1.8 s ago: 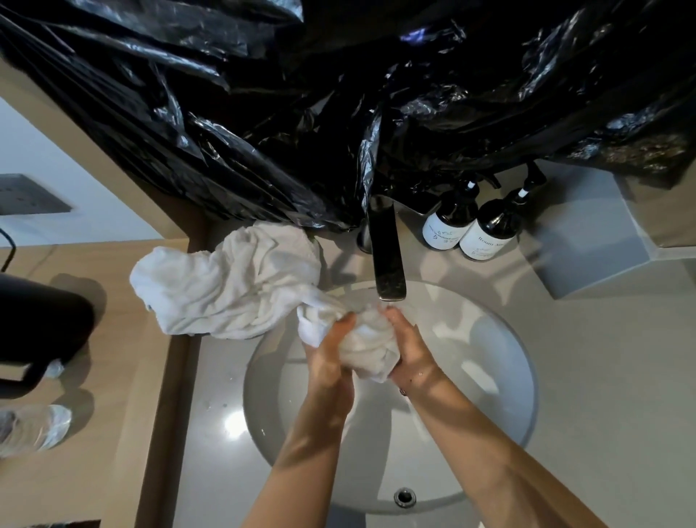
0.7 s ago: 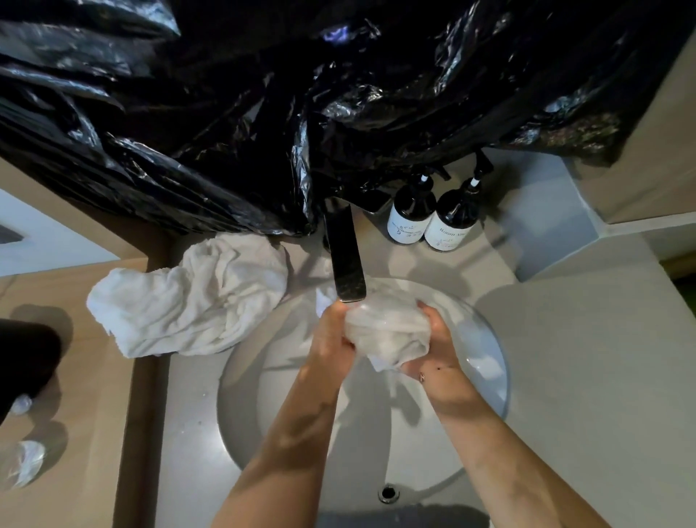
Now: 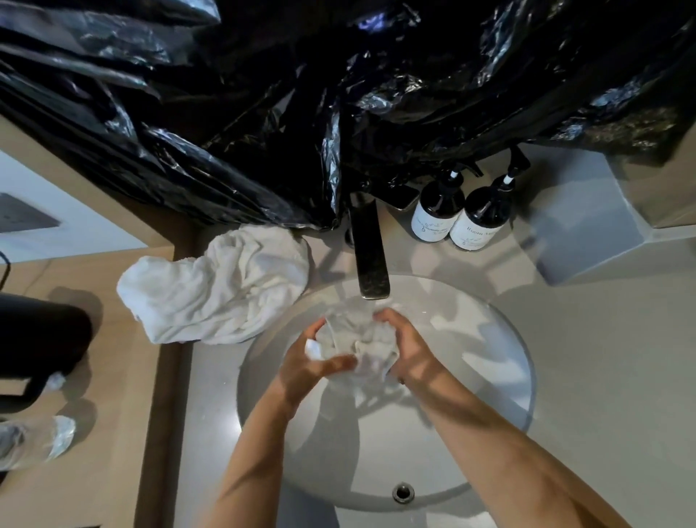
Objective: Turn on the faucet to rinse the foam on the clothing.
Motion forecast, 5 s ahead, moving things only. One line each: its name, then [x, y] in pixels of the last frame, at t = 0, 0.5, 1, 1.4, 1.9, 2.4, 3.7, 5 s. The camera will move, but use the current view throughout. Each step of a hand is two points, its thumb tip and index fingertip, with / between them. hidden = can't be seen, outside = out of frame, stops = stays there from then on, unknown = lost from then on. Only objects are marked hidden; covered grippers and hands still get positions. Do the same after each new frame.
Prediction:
small wet white cloth: [359, 341] [346, 329] [400, 329] [369, 344] [373, 356] [415, 333] [391, 323] [377, 323]
left hand: [357, 362]/[343, 324] [317, 326]/[342, 337] [331, 319]/[366, 293] [355, 338]/[363, 333] [363, 331]/[360, 342] [407, 291]/[399, 293] [370, 297]/[392, 305] [330, 302]/[350, 307]
right hand: [373, 316]/[361, 323] [351, 308]/[348, 299] [420, 294]/[401, 297] [404, 318]/[367, 326] [394, 326]/[364, 341] [452, 301]/[412, 310] [431, 290]/[405, 295] [413, 296]/[395, 298]

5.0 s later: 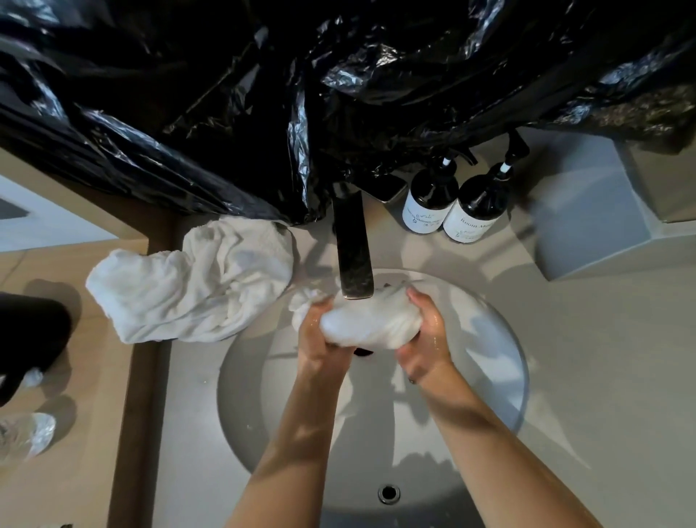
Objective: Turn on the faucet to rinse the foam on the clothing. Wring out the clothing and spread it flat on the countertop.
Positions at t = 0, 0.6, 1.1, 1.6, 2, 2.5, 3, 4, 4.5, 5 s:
small wet white cloth: [364, 320] [344, 325] [369, 327] [368, 323] [347, 359] [363, 400] [361, 386] [412, 341] [402, 360] [360, 341]
dark metal faucet lever: [382, 186] [382, 186] [382, 186] [380, 182] [381, 201] stops
left hand: [315, 297]/[336, 303] [333, 297]/[338, 302] [364, 306]/[356, 292] [363, 303]/[375, 310] [355, 341]/[354, 332] [333, 427]/[331, 370] [294, 412]/[295, 366] [358, 388]/[354, 357] [381, 399]/[359, 358] [362, 376]/[385, 362]
right hand: [403, 292]/[384, 293] [375, 311]/[347, 308] [411, 324]/[429, 294] [401, 237]/[391, 188] [415, 297]/[402, 255] [419, 352]/[403, 352] [474, 351]/[449, 349] [438, 374]/[407, 306] [441, 321]/[392, 316] [415, 396]/[425, 373]

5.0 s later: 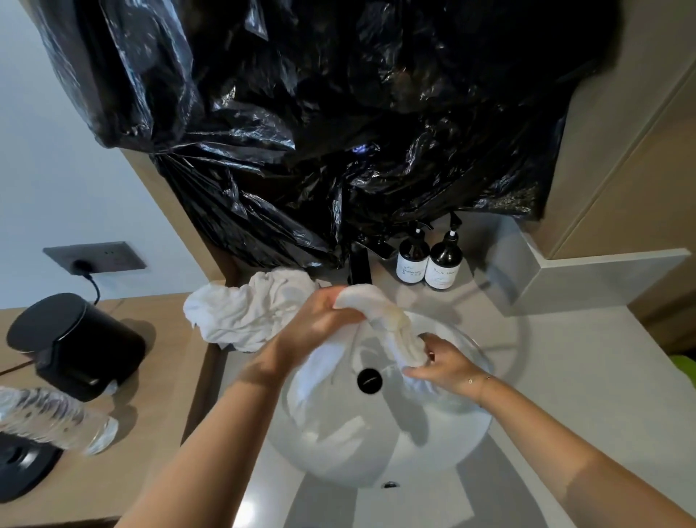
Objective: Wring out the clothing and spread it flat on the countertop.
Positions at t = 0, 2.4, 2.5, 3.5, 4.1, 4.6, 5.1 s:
small wet white cloth: [364, 316] hidden [373, 361] [351, 371] [369, 374] [379, 358] [354, 361]
right hand: [403, 373]/[409, 355] [395, 408]/[397, 335] [390, 387]/[386, 323] [377, 403]/[366, 403] [372, 413]/[383, 348] [407, 322]/[406, 338] [382, 380]/[368, 375]

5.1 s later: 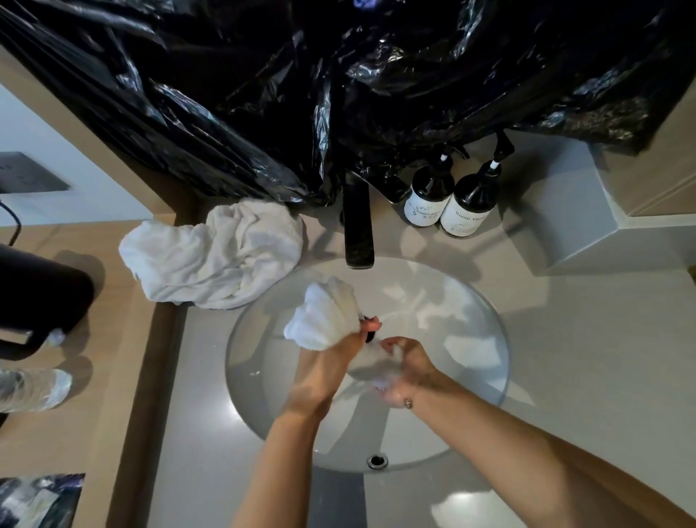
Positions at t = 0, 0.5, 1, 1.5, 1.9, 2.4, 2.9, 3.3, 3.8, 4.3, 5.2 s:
small wet white cloth: [343, 337] [340, 351] [350, 373] [331, 381] [372, 337] [352, 375] [360, 348] [374, 353] [371, 319] [356, 329] [370, 358]
left hand: [371, 334]/[377, 324] [350, 332]/[356, 325] [382, 409]/[385, 402] [356, 418]/[369, 408] [353, 364]/[352, 338] [320, 344]/[325, 345] [345, 364]/[340, 335] [389, 379]/[382, 340] [378, 344]/[378, 337] [371, 360]/[362, 342] [367, 384]/[392, 365]
right hand: [377, 355]/[360, 347] [385, 347]/[378, 352] [375, 384]/[373, 267] [374, 360]/[373, 332] [390, 344]/[393, 316] [354, 388]/[349, 388] [379, 379]/[375, 362] [383, 368]/[385, 345] [470, 322]/[413, 310] [447, 275]/[404, 284] [393, 281]/[392, 268]

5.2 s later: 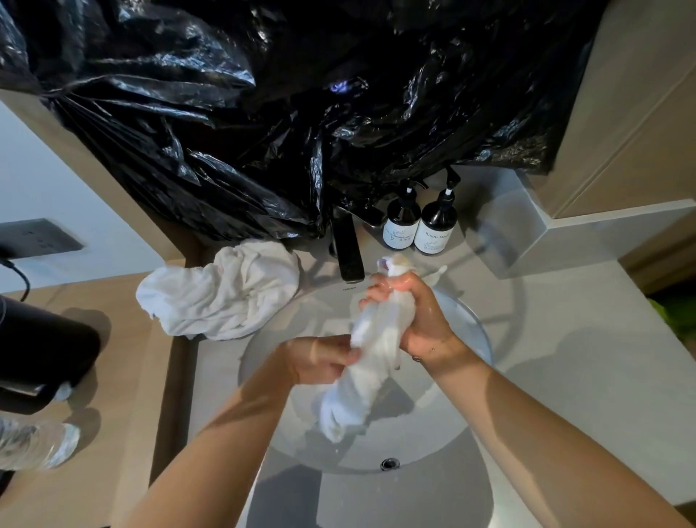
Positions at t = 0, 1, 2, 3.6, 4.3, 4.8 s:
small wet white cloth: [372, 348] [372, 353] [399, 343] [332, 343] [348, 365] [351, 363]
left hand: [373, 363]/[391, 359] [373, 373]/[366, 365] [417, 329]/[409, 330] [312, 309]/[318, 313] [324, 323]/[322, 301] unknown
right hand: [383, 283]/[381, 273] [385, 318]/[386, 320] [415, 302]/[383, 325] [341, 372]/[351, 318] [361, 389]/[353, 383] unknown

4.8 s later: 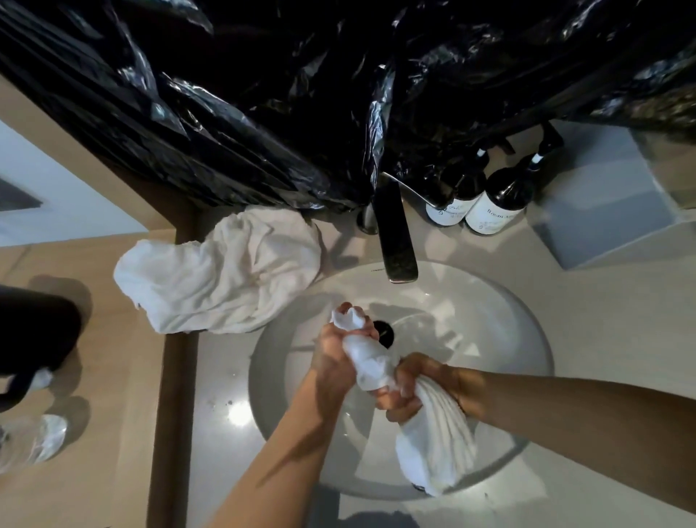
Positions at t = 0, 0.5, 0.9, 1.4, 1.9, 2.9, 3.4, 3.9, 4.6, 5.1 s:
small wet white cloth: [396, 386] [402, 387] [407, 388] [396, 401] [445, 406] [536, 412] [691, 445] [546, 445] [491, 471] [453, 462]

